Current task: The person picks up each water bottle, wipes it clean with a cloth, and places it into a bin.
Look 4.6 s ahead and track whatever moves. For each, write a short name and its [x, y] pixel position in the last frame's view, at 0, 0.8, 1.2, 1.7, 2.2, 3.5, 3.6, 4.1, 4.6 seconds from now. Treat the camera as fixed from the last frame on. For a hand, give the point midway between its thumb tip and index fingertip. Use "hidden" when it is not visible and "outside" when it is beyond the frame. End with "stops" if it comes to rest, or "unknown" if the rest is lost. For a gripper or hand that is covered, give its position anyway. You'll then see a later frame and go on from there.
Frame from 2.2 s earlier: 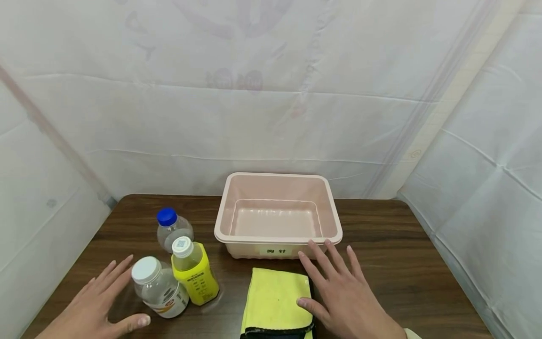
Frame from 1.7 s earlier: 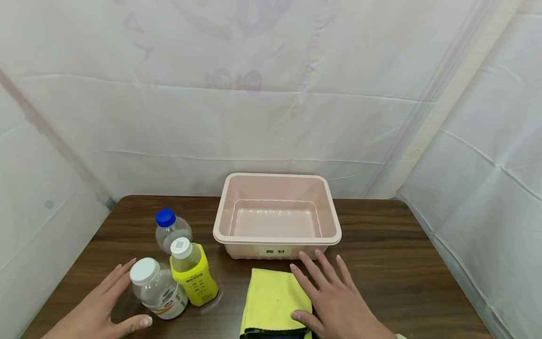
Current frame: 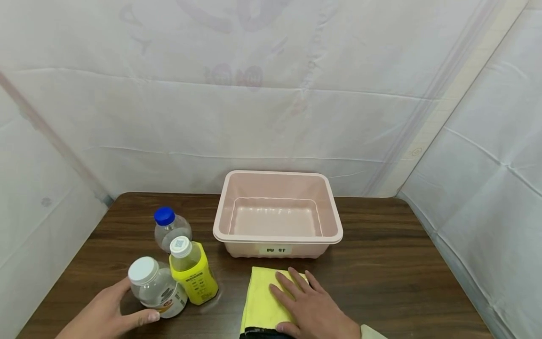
clear bottle with white cap and white label: [158, 289] [158, 288] [158, 288] [154, 289] [149, 293] [161, 307] [162, 307] [171, 310] [172, 315]
left hand: [145, 291] [149, 287] [150, 286] [145, 289] [140, 294] [151, 309] [153, 309] [162, 311] [164, 318]

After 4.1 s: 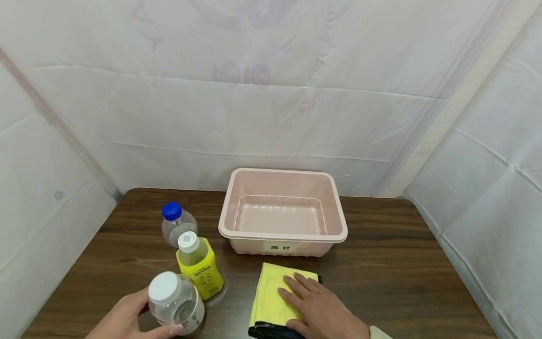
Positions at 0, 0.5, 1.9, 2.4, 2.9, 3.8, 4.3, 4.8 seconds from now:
clear bottle with white cap and white label: [177, 303] [178, 308] [209, 313] [225, 309] [235, 297] [242, 289] stops
left hand: [168, 304] [170, 311] [206, 312] [223, 305] [236, 297] [243, 289] stops

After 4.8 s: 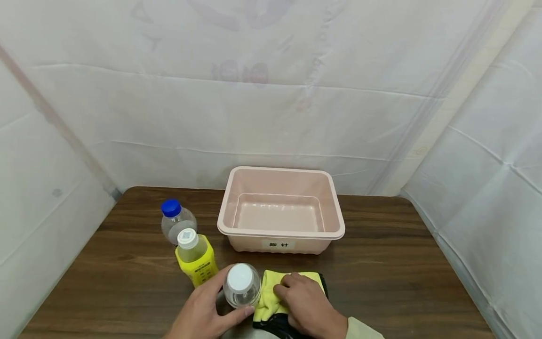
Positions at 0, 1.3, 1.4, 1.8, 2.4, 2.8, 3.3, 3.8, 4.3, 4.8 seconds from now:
clear bottle with white cap and white label: [242, 287] [260, 279] [261, 279] [267, 277] [272, 277] [274, 275] [276, 273] [278, 275] stops
yellow cloth with black trim: [288, 303] [304, 295] [305, 294] [307, 289] [313, 282] [311, 281] [310, 277] [311, 277] [311, 277] [305, 281]
left hand: [243, 287] [259, 281] [260, 281] [267, 279] [270, 277] [271, 275] [273, 274] stops
right hand: [277, 303] [301, 287] [301, 287] [304, 285] [313, 273] [311, 271] [307, 267] [308, 265] [307, 266] [295, 268]

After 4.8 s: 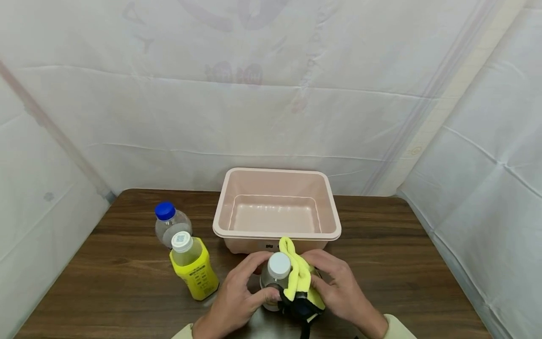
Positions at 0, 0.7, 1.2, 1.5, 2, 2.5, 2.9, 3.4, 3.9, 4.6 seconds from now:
yellow cloth with black trim: [302, 282] [295, 283] [297, 285] [298, 287] [298, 292] [298, 299] [301, 305] stops
right hand: [291, 270] [286, 271] [283, 272] [286, 271] [286, 276] [287, 283] [289, 288] [291, 293] stops

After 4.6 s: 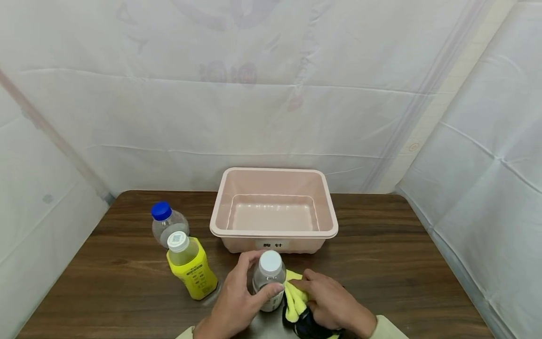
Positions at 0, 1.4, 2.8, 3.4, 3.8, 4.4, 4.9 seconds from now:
yellow cloth with black trim: [302, 305] [303, 284] [300, 288] [299, 297] [302, 304] [302, 303] [308, 293]
right hand: [288, 294] [286, 264] [286, 270] [284, 275] [290, 293] [287, 289] [295, 274]

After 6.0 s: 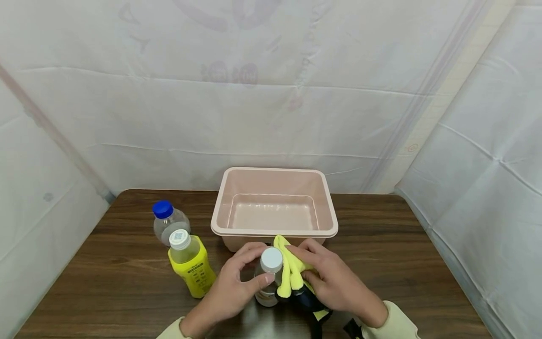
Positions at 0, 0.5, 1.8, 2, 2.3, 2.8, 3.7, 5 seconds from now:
yellow cloth with black trim: [298, 277] [296, 279] [305, 296] [310, 288] [308, 281] [297, 276] [294, 289] [305, 272]
right hand: [285, 261] [283, 262] [294, 283] [299, 271] [297, 263] [286, 259] [284, 274] [292, 254]

